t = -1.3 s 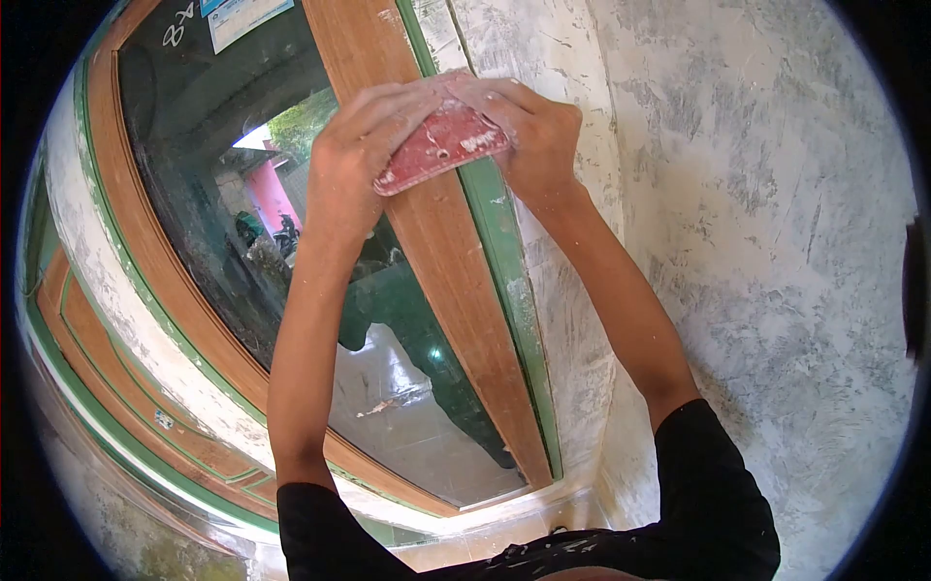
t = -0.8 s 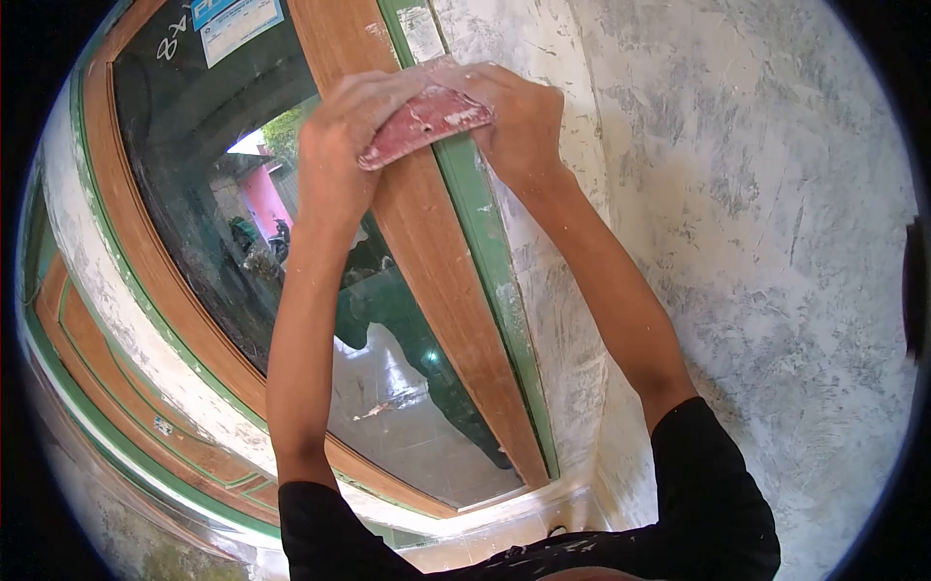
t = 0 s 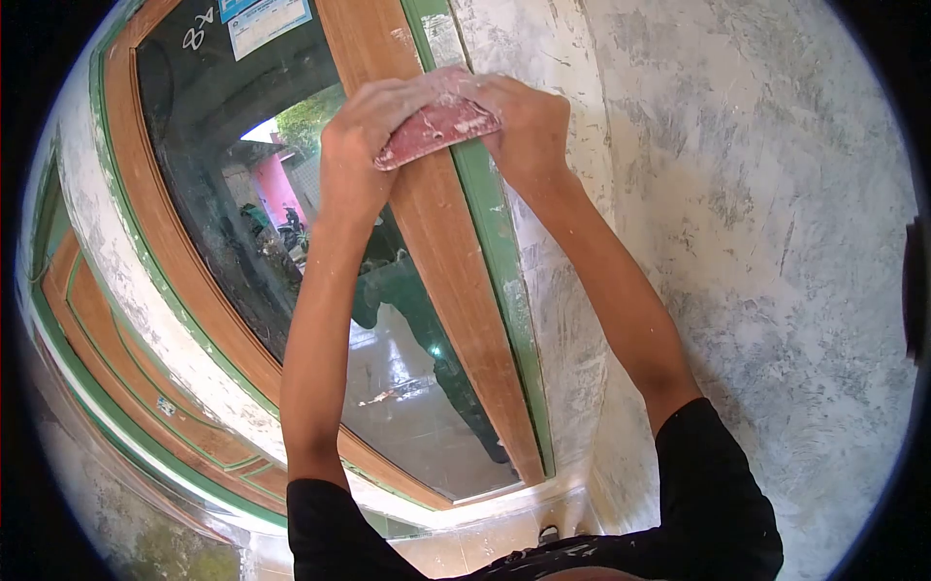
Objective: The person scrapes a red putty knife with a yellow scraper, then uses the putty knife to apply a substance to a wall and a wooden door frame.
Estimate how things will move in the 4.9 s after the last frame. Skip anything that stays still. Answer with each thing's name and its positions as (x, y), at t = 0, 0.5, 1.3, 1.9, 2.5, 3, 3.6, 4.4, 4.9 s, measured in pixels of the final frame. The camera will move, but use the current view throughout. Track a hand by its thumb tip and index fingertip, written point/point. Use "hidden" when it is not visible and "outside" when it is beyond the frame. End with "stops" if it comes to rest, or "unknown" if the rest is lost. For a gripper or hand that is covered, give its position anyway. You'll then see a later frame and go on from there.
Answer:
red putty knife: (438, 121) (421, 89) (431, 83) (418, 63) (455, 162) (463, 185) (444, 137) (490, 212) (485, 438)
left hand: (419, 122)/(432, 91) (411, 89)/(424, 61) (418, 84)/(430, 51) (393, 75)/(408, 43) (430, 164)/(449, 135) (441, 188)/(450, 156) (423, 138)/(439, 106) (460, 223)/(488, 193) (485, 441)/(488, 428)
right hand: (470, 114)/(452, 81) (472, 92)/(451, 63) (474, 86)/(458, 57) (472, 64)/(444, 34) (491, 153)/(469, 127) (495, 169)/(477, 142) (490, 125)/(462, 92) (530, 188)/(505, 164) (513, 414)/(506, 403)

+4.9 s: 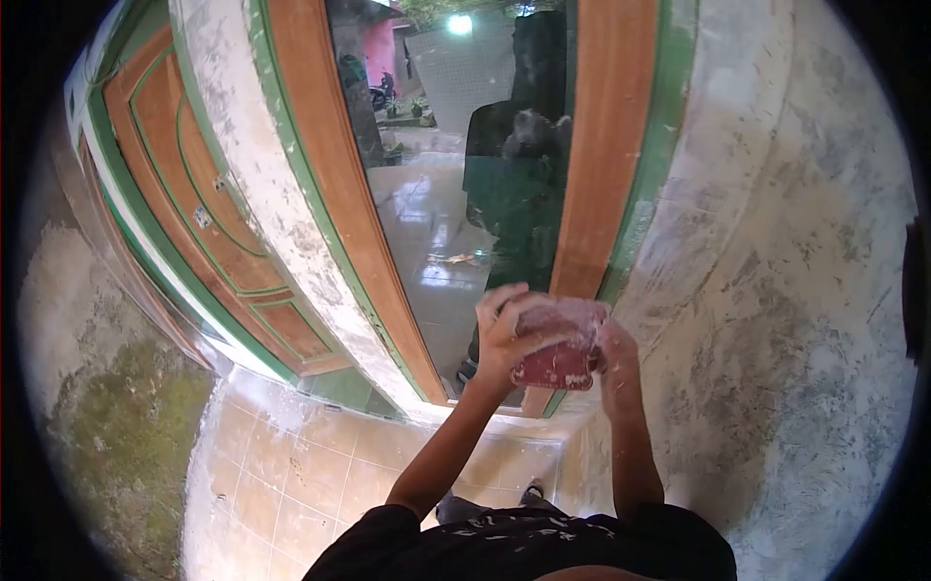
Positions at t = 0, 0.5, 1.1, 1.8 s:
red putty knife: (557, 341) (403, 341) (377, 358) (337, 261)
left hand: (554, 344)/(568, 331) (365, 341)/(370, 319) (368, 373)/(381, 375) (324, 288)/(334, 270)
right hand: (598, 328)/(590, 316) (415, 342)/(419, 338) (375, 362)/(384, 364) (325, 272)/(334, 265)

